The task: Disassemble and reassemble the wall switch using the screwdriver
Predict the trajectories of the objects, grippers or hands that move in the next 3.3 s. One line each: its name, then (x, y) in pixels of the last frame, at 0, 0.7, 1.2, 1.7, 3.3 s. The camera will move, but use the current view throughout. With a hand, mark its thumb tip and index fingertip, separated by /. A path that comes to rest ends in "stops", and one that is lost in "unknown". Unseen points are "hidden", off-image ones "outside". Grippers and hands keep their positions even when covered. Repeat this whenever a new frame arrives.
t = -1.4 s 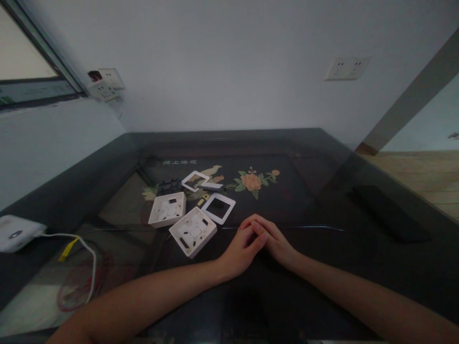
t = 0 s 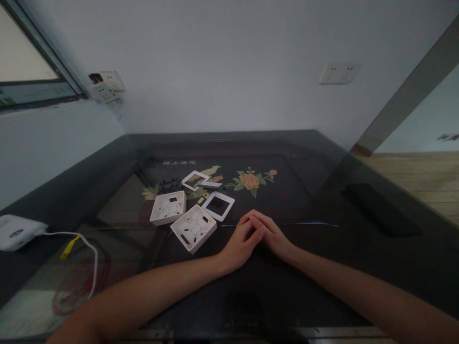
white square mounting box: (169, 207) (169, 207) (169, 207) (169, 207) (226, 214)
thin white faceplate frame: (195, 180) (195, 180) (195, 180) (195, 180) (245, 183)
left hand: (266, 227)/(268, 233) (266, 227)/(268, 234) (266, 225)/(267, 232) (233, 209)/(237, 214) (239, 196)/(239, 188)
right hand: (249, 217)/(244, 229) (249, 218)/(243, 228) (250, 217)/(243, 227) (243, 220)/(237, 213) unknown

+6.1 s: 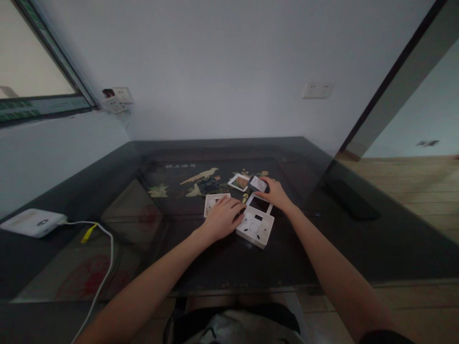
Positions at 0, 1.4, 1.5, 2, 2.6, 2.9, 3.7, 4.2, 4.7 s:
white square mounting box: (255, 226) (255, 226) (255, 226) (258, 229) (283, 226) (286, 225) (280, 218) stops
dark gray switch module: (209, 187) (212, 188) (212, 187) (214, 187) (211, 188) (211, 187) (210, 177) (216, 189) (213, 192)
yellow and black screwdriver: (245, 200) (245, 200) (245, 200) (245, 200) (245, 200) (245, 200) (245, 200) (233, 206) (239, 201)
white switch rocker cover: hidden hidden hidden hidden hidden hidden (216, 176) (222, 189) (217, 193)
white switch rocker cover: hidden hidden hidden hidden hidden hidden (206, 175) (211, 188) (207, 195)
left hand: (243, 217)/(247, 211) (211, 189)/(209, 181) (211, 188)/(210, 181) (222, 199)/(221, 192) (210, 190)/(209, 182) (209, 190)/(208, 182) (199, 178)/(211, 179) (216, 194)/(214, 181) (217, 194)/(207, 183)

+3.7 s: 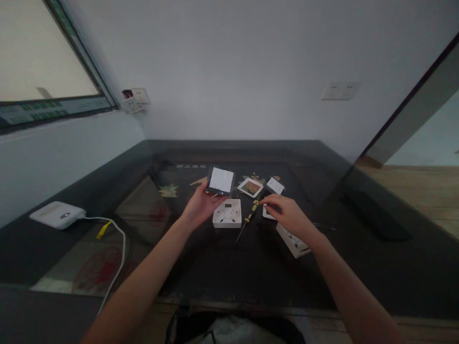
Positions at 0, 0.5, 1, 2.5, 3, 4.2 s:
dark gray switch module: (221, 182) (227, 196) (224, 199) (231, 207) (229, 204) (237, 211)
yellow and black screwdriver: (249, 217) (249, 219) (257, 222) (280, 202) (278, 200) (261, 210)
white switch rocker cover: (227, 181) (233, 195) (227, 199) (236, 207) (234, 205) (242, 212)
white switch rocker cover: (217, 179) (222, 194) (217, 200) (224, 210) (221, 208) (228, 215)
left hand: (209, 181)/(221, 182) (227, 201)/(225, 186) (228, 201)/(217, 188) (234, 210)/(231, 198) (232, 206)/(227, 196) (238, 214)/(236, 203)
right hand: (265, 206)/(258, 206) (251, 218)/(248, 210) (262, 218)/(257, 215) (293, 196)/(296, 193) (291, 190)/(293, 192) (261, 213)/(254, 210)

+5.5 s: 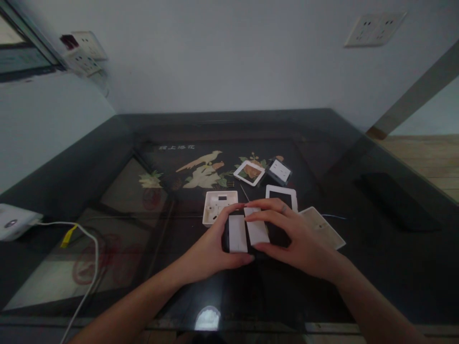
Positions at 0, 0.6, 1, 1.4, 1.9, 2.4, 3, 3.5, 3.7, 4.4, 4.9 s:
dark gray switch module: (245, 234) (252, 248) (256, 255) (255, 251) stops
yellow and black screwdriver: (246, 195) (246, 195) (246, 195) (248, 205) (264, 190) (248, 208) (200, 231) (205, 240) (206, 238) (211, 237) (211, 240)
white switch rocker cover: (257, 226) (261, 197) (256, 199) stops
white switch rocker cover: (237, 233) (245, 248) (248, 254) (247, 252) (248, 249) stops
left hand: (252, 258)/(245, 206) (253, 276)/(253, 220) (253, 282)/(256, 231) (251, 279)/(252, 230) (245, 255)/(248, 225) (234, 236)/(242, 210) (195, 240)/(195, 234) (197, 251)/(203, 246) (197, 251)/(203, 245) (201, 248)/(203, 246) (203, 247)/(206, 246)
right hand: (258, 239)/(246, 219) (260, 206)/(252, 194) (250, 205)/(247, 196) (251, 210)/(254, 207) (261, 202)/(267, 204) (260, 243)/(249, 236) (246, 269)/(247, 225) (248, 269)/(245, 226) (248, 269)/(245, 227) (245, 269)/(246, 231) (246, 268)/(246, 231)

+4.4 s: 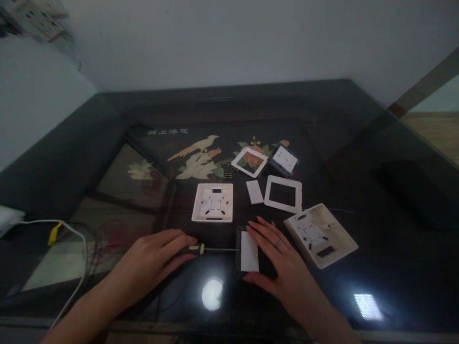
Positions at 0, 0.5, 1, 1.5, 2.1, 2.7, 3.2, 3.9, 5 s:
dark gray switch module: (253, 252) (253, 252) (253, 253) (254, 256) (249, 257) (248, 263) (246, 261) (249, 259) (249, 259)
yellow and black screwdriver: (199, 248) (202, 248) (202, 248) (202, 254) (187, 197) (182, 193) (181, 197) stops
white switch rocker cover: (250, 251) (249, 252) (249, 253) (254, 257) (244, 257) (240, 265) (243, 264) (242, 196) (244, 201)
left hand: (191, 255)/(195, 249) (195, 249)/(199, 247) (196, 250)/(199, 248) (196, 256)/(199, 255) (181, 203)/(182, 196) (183, 195)/(185, 187) (183, 196)/(186, 182) (210, 247)/(225, 244) (232, 281)/(248, 247)
right hand: (242, 273)/(244, 230) (243, 272)/(244, 231) (245, 283)/(243, 229) (240, 288)/(246, 229) (237, 286)/(237, 232) (235, 289)/(229, 243) (239, 282)/(234, 239) (243, 208)/(233, 185) (252, 226)/(246, 205)

